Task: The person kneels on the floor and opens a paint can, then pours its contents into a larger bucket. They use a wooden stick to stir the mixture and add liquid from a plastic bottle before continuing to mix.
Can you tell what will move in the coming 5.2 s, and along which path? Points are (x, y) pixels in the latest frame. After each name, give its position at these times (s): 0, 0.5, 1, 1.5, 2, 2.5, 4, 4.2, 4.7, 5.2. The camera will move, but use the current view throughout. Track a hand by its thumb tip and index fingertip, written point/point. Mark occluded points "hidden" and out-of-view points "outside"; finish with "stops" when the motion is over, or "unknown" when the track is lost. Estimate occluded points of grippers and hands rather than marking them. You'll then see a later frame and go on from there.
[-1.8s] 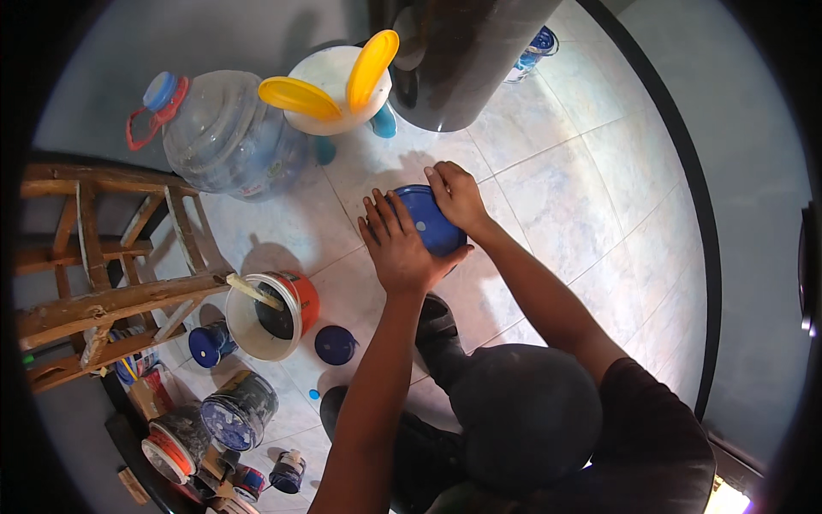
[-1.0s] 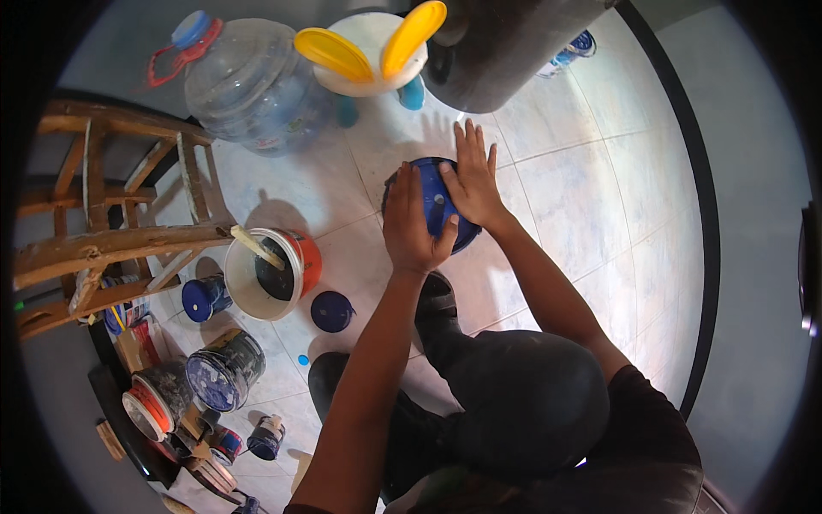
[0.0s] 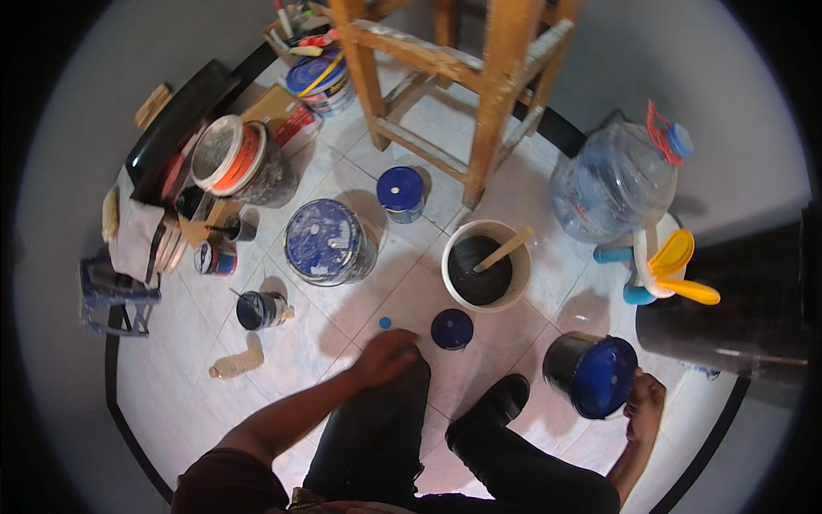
dark green paint can with blue lid: (592, 373) (633, 339) (297, 114) (314, 135) (317, 145) stops
wooden stirring stick: (503, 251) (503, 251) (503, 251) (503, 251) (503, 251) (503, 255) (498, 289) (511, 268) (503, 248) (500, 296)
left hand: (415, 359)/(421, 338) (374, 361)/(339, 307) (370, 363)/(343, 308) (367, 366)/(344, 310) (372, 365)/(345, 310) (365, 365)/(336, 308) stops

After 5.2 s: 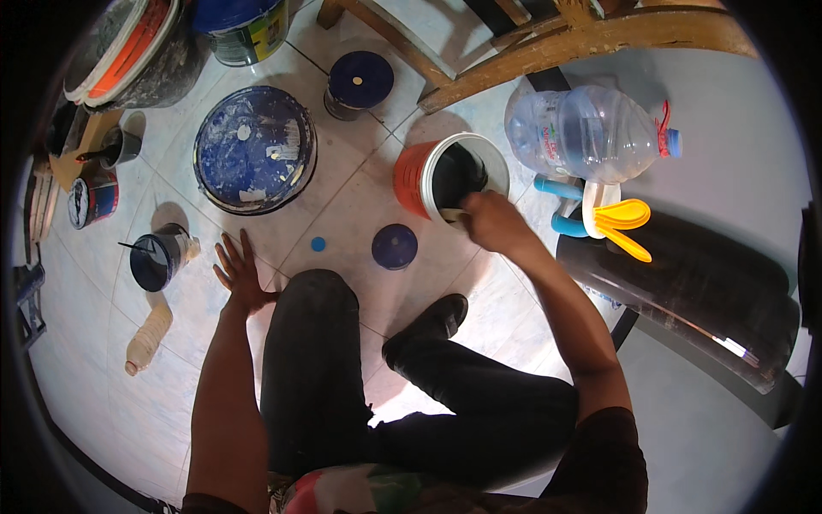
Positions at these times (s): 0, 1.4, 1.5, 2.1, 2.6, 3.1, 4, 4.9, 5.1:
wooden stirring stick: (455, 215) (465, 170) (478, 202) (485, 192) (467, 176) (465, 225) (484, 174) (480, 170) (464, 222)
right hand: (469, 205)/(474, 204) (476, 188)/(479, 186) (482, 202)/(486, 201) (479, 197)/(489, 197) (479, 191)/(486, 192) (476, 213)/(480, 213) (487, 187)/(493, 186) (488, 183)/(491, 182) (482, 206)/(485, 205)

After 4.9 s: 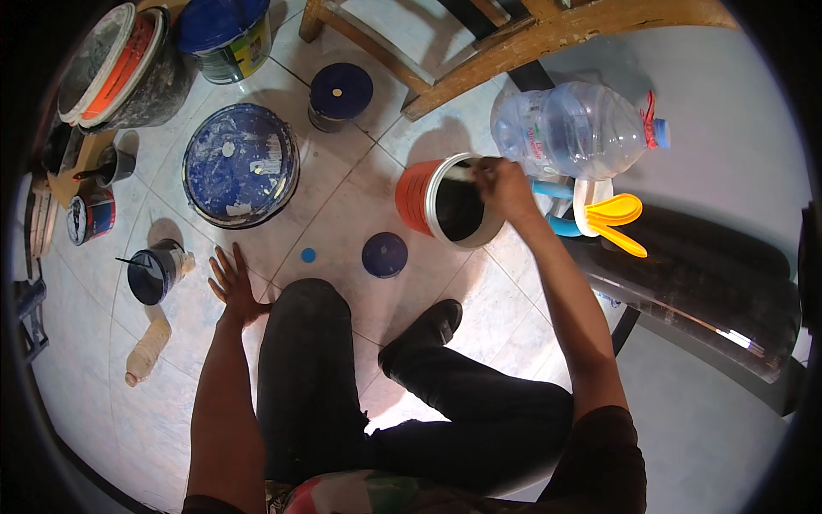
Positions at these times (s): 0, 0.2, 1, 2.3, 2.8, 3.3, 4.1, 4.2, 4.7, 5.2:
wooden stirring stick: (464, 175) (451, 227) (492, 178) (454, 229) (458, 195) (502, 224) (530, 259) (538, 263) (492, 248) (508, 266)
right hand: (473, 187)/(476, 186) (468, 211)/(471, 210) (482, 187)/(484, 188) (469, 212)/(474, 212) (473, 198)/(472, 196) (512, 231)/(513, 224) (570, 266)/(564, 263) (576, 268)/(569, 266) (519, 273)/(516, 252) (554, 300)/(539, 278)

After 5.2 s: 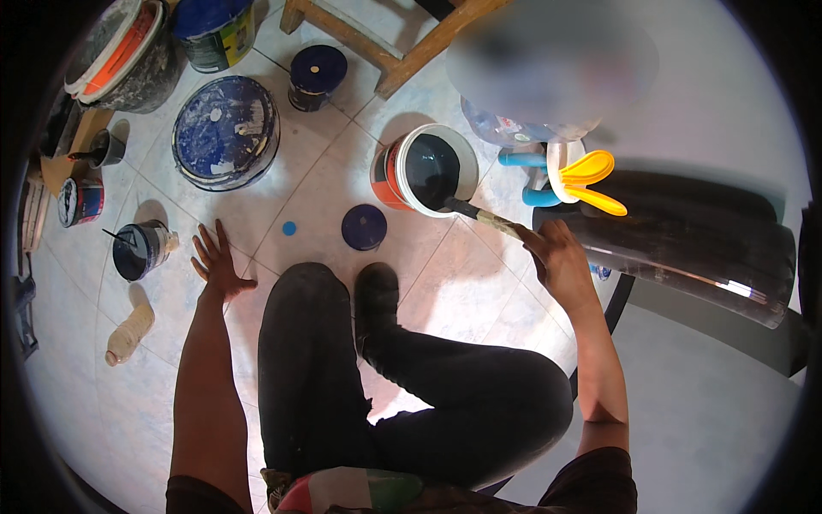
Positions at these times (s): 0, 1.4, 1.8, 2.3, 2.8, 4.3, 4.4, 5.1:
wooden stirring stick: (488, 218) (453, 189) (453, 191) (460, 178) (478, 199) (473, 197) stops
small plastic bottle: (128, 335) (128, 335) (124, 338) (152, 326) (358, 217) (385, 202) (383, 201) (374, 200)
left hand: (253, 288)/(217, 222) (162, 349)/(153, 340) (123, 310)/(114, 325) (151, 315)/(126, 306) (323, 237)/(319, 206) (333, 234)/(335, 198) stops
right hand: (539, 251)/(521, 227) (489, 250)/(512, 235) (458, 202)/(480, 184) (468, 183)/(475, 176) (490, 208)/(498, 203) (482, 205)/(490, 199) (482, 204)/(490, 198) (475, 205)/(486, 196)

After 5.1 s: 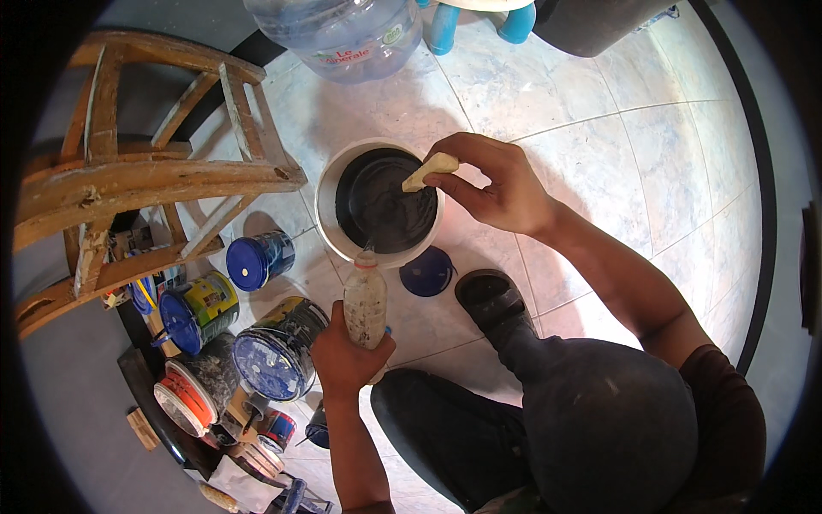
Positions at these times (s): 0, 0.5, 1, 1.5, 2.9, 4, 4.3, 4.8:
wooden stirring stick: (429, 172) (419, 185) (383, 227) (411, 180) (372, 168) (379, 146) (384, 180) (367, 158)
small plastic bottle: (366, 302) (366, 302) (344, 308) (351, 307) stops
left hand: (387, 334)/(355, 312) (391, 323)/(355, 299) (370, 295)/(335, 288) (378, 302)/(336, 291) (399, 368)/(379, 409) unknown
right hand: (438, 182)/(431, 160) (424, 203)/(412, 183) (400, 218)/(394, 216) (426, 185)/(431, 186) (381, 178)/(379, 160) (384, 149)/(397, 132) (378, 181)/(383, 160) (367, 164)/(373, 147)

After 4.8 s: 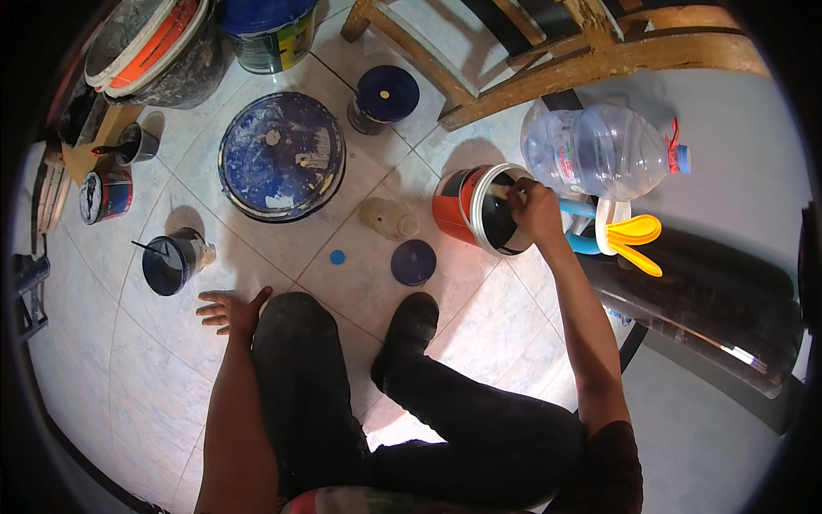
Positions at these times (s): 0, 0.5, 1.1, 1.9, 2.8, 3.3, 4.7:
wooden stirring stick: (503, 193) (518, 196) (488, 229) (484, 240) (503, 198) (516, 205) (494, 218)
right hand: (508, 199)/(516, 198) (523, 203)/(534, 206) (499, 219)/(507, 212) (492, 225)/(504, 224) (510, 202)/(519, 203) (519, 212)/(530, 214) (497, 227)/(508, 219)

